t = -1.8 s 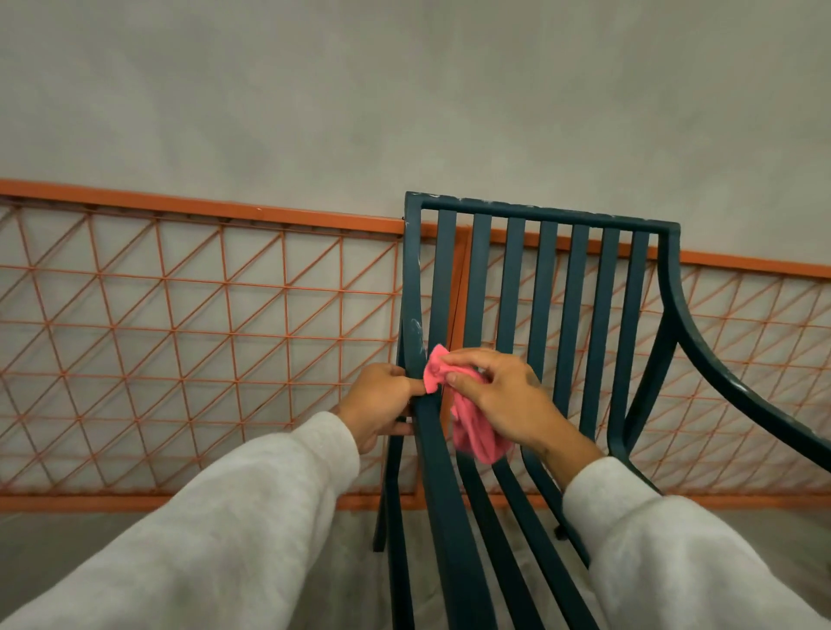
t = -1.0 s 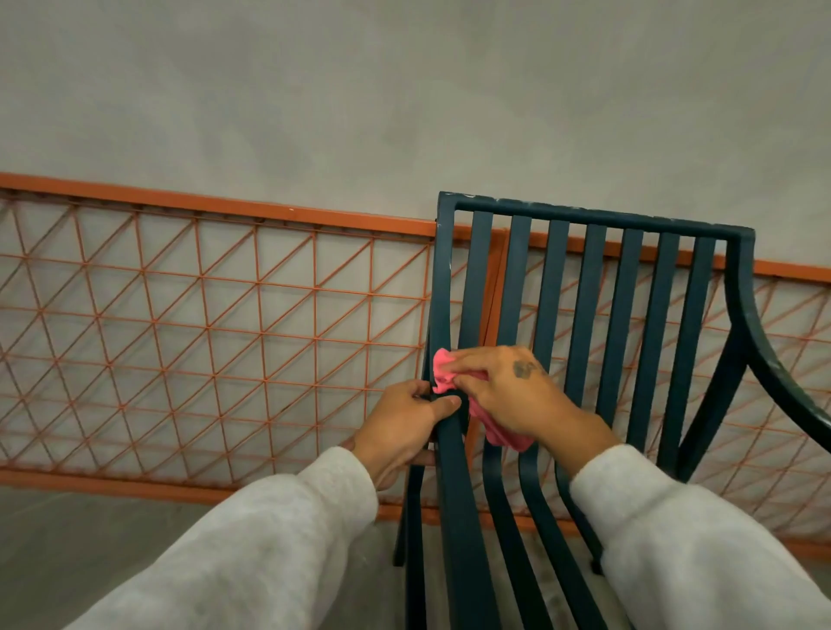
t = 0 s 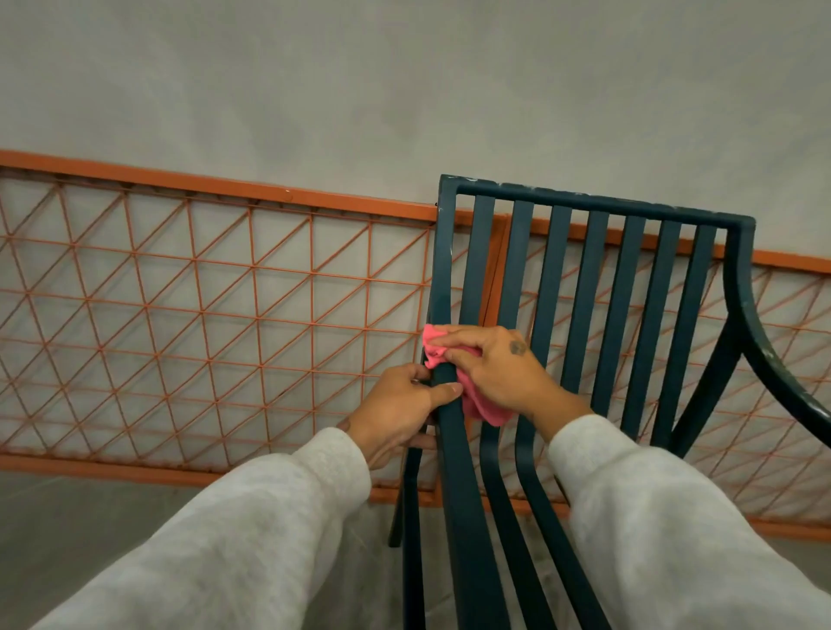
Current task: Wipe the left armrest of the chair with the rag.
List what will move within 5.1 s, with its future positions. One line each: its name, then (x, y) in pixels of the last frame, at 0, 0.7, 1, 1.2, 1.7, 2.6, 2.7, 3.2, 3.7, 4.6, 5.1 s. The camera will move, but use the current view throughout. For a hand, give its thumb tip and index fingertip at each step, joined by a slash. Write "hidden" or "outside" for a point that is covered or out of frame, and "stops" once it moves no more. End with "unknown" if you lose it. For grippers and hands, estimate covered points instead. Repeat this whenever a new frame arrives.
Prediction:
pink rag: (470, 390) (483, 363) (441, 296) (436, 298) (458, 332) (462, 305) (466, 311) (464, 316) (467, 308) (465, 317) (440, 280)
left hand: (464, 383)/(457, 378) (464, 345)/(457, 326) (463, 347)/(448, 320) (463, 346)/(448, 322) (461, 349)/(448, 327) (459, 347)/(447, 327) (460, 346)/(447, 327) (462, 346)/(447, 326) (461, 346)/(445, 323) stops
right hand: (449, 352)/(428, 345) (463, 334)/(449, 320) (447, 297)/(428, 288) (444, 303)/(428, 293) (441, 308)/(429, 296) (459, 270)/(444, 253) (454, 276)/(442, 262) (455, 280)/(440, 264) (453, 265)/(435, 256) (452, 274)/(433, 276) (458, 284)/(430, 278)

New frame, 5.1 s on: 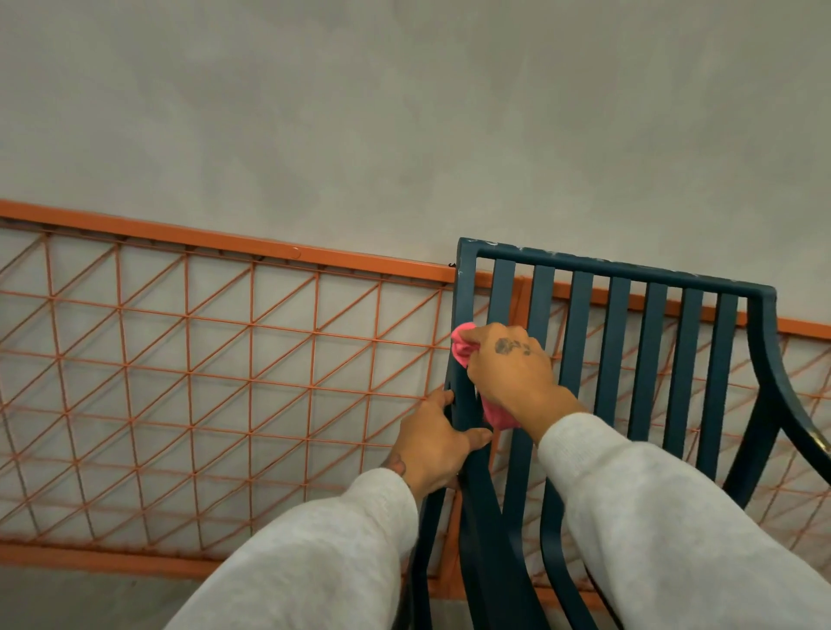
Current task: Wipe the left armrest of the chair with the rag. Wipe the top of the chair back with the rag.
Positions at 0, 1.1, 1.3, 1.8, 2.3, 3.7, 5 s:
pink rag: (465, 351) (513, 471) (519, 489) outside outside (554, 368) (450, 269)
left hand: (494, 430)/(469, 394) (496, 432)/(477, 404) (498, 455)/(486, 418) (510, 552)/(481, 486) (522, 569)/(485, 492) (479, 310)/(470, 295) (466, 325)/(462, 318)
right hand: (486, 356)/(454, 347) (481, 415)/(457, 392) (490, 432)/(460, 411) (521, 545)/(483, 508) (537, 601)/(517, 548) (530, 315)/(513, 287) (479, 296)/(450, 276)

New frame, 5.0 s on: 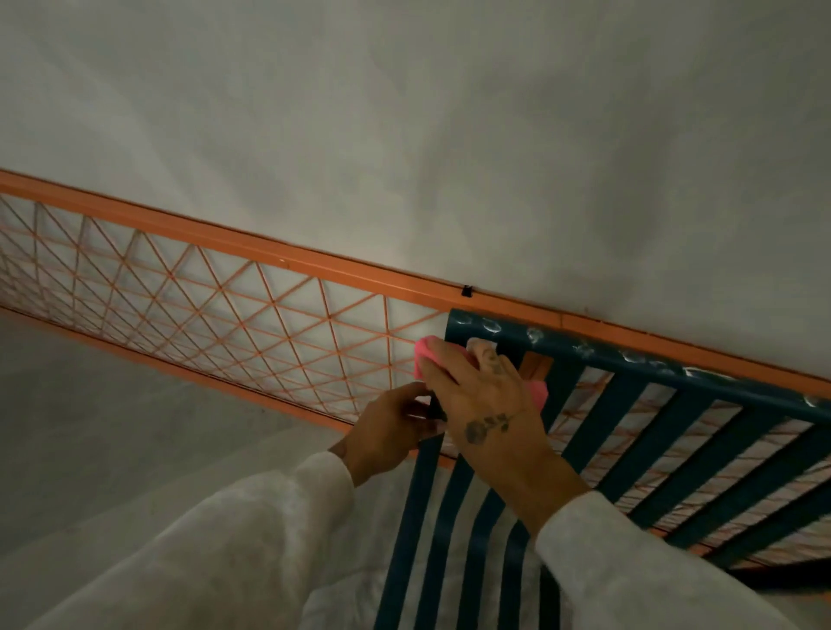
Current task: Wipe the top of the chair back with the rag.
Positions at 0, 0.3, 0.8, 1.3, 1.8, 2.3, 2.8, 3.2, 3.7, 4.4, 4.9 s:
pink rag: (427, 356) (422, 400) (430, 358) (428, 362) (491, 341) (471, 327) (458, 325) (475, 330) (463, 327) (510, 397) (524, 359)
left hand: (437, 421)/(445, 394) (431, 426)/(438, 409) (432, 384)/(450, 364) (441, 386)/(454, 362) (464, 337)/(482, 299) (463, 347)/(478, 315) (451, 343)/(470, 317) (462, 342)/(476, 312) (465, 346)/(475, 313) (462, 347)/(471, 310) (481, 330)/(495, 320)
right hand: (448, 410)/(425, 367) (449, 454)/(415, 407) (457, 421)/(434, 373) (452, 427)/(430, 379) (483, 339)/(470, 304) (483, 342)/(459, 333) (476, 345)/(447, 328) (494, 340)/(466, 341) (483, 322)/(455, 322) (501, 336)/(499, 304) (527, 339)/(518, 314)

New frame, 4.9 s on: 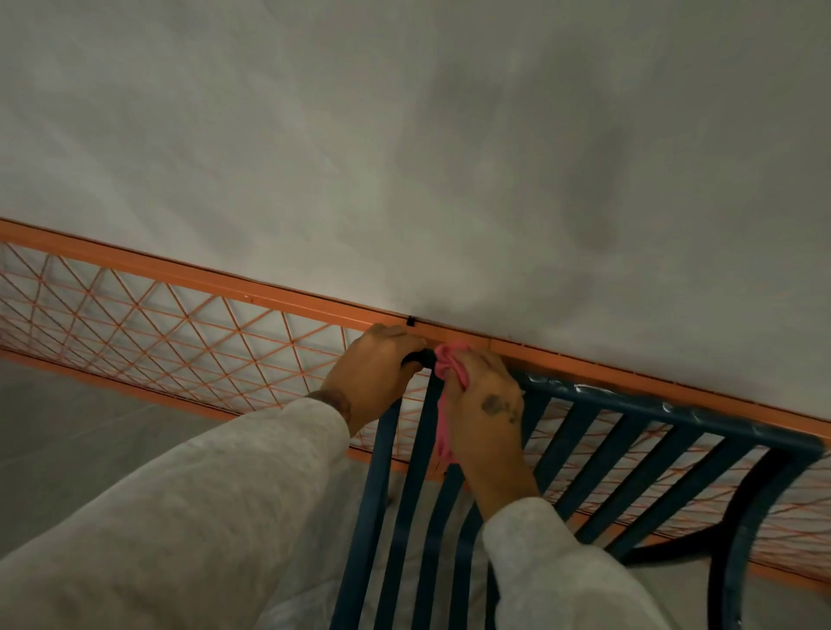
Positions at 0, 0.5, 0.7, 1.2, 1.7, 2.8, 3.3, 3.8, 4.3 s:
pink rag: (448, 383) (444, 364) (445, 368) (447, 369) (499, 406) (513, 389) (503, 385) (506, 418) (592, 418)
left hand: (415, 360)/(427, 350) (420, 355)/(430, 348) (417, 356)/(428, 349) (416, 356)/(429, 347) (419, 352)/(424, 353) (450, 359)/(459, 349) (450, 362)/(458, 354) (453, 368)/(449, 364) (495, 370)/(495, 373)
right hand: (450, 367)/(443, 346) (443, 386)/(440, 352) (458, 391)/(447, 361) (460, 393)/(451, 360) (509, 377)/(506, 345) (528, 421)/(513, 398) (513, 398)/(492, 395) (501, 384)/(489, 364) (600, 387)/(621, 357)

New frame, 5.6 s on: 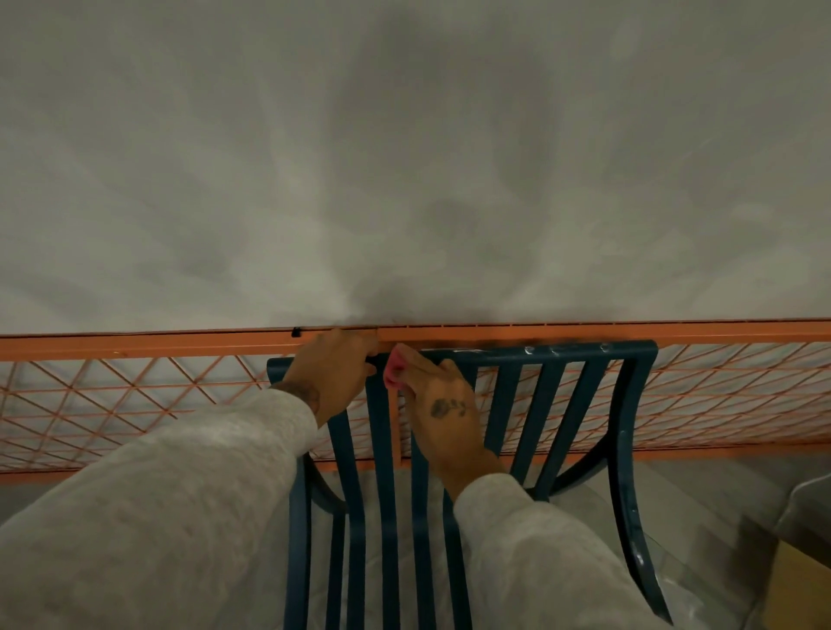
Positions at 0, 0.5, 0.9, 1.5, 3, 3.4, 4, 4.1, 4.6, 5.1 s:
pink rag: (395, 370) (492, 392) (451, 374) (464, 367) outside outside (697, 383) (674, 371) (566, 370) (555, 378)
left hand: (374, 359)/(377, 353) (404, 356)/(412, 348) (411, 358)/(421, 345) (412, 358)/(419, 345) outside (635, 547)/(623, 503) (533, 379)/(528, 336) (523, 384)/(518, 339) (500, 396)/(504, 335) (501, 396)/(498, 331)
right hand: (411, 393)/(393, 384) (496, 351)/(489, 331) (454, 388)/(439, 371) (479, 380)/(464, 367) outside outside (693, 337)/(695, 317) (674, 336)/(669, 314) (564, 351)/(547, 349) (552, 346)/(531, 344)

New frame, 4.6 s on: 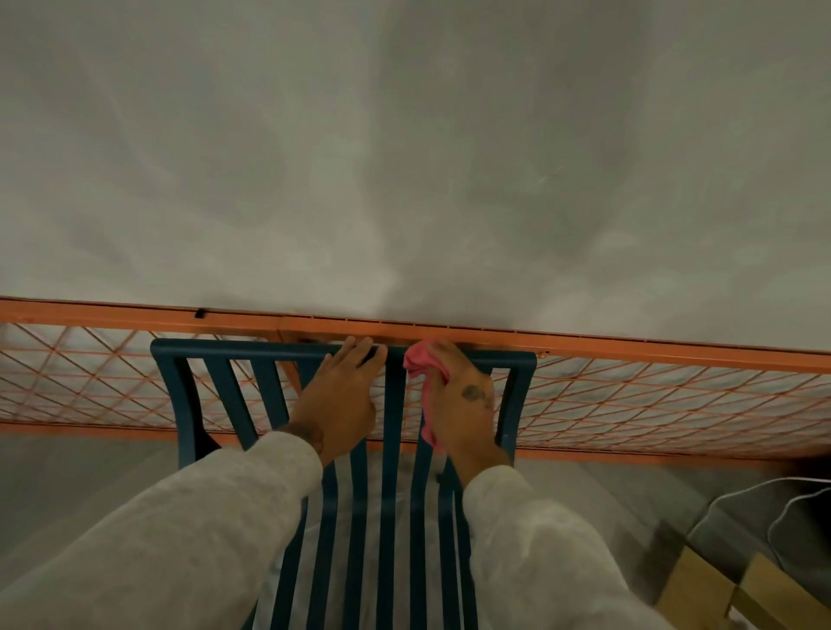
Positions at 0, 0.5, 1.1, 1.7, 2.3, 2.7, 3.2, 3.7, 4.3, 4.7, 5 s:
pink rag: (426, 377) (420, 383) (432, 369) (450, 365) (351, 360) (492, 380) (467, 370) (519, 437) (522, 419) (528, 386) (536, 438)
left hand: (368, 394)/(382, 336) (368, 395)/(375, 333) (337, 394)/(353, 332) (313, 381)/(336, 328) (310, 394)/(331, 332) (319, 390)/(328, 332) (337, 366)/(351, 354) (464, 366)/(491, 342) (458, 373)/(490, 341) stops
right hand: (429, 358)/(411, 355) (422, 352)/(404, 348) (435, 371)/(432, 357) (458, 368)/(451, 352) (366, 364)/(347, 353) (494, 356)/(478, 363) (471, 363)/(454, 366) (524, 402)/(525, 391) (523, 382)/(530, 368) (528, 354)/(531, 334) (535, 404)/(535, 387)

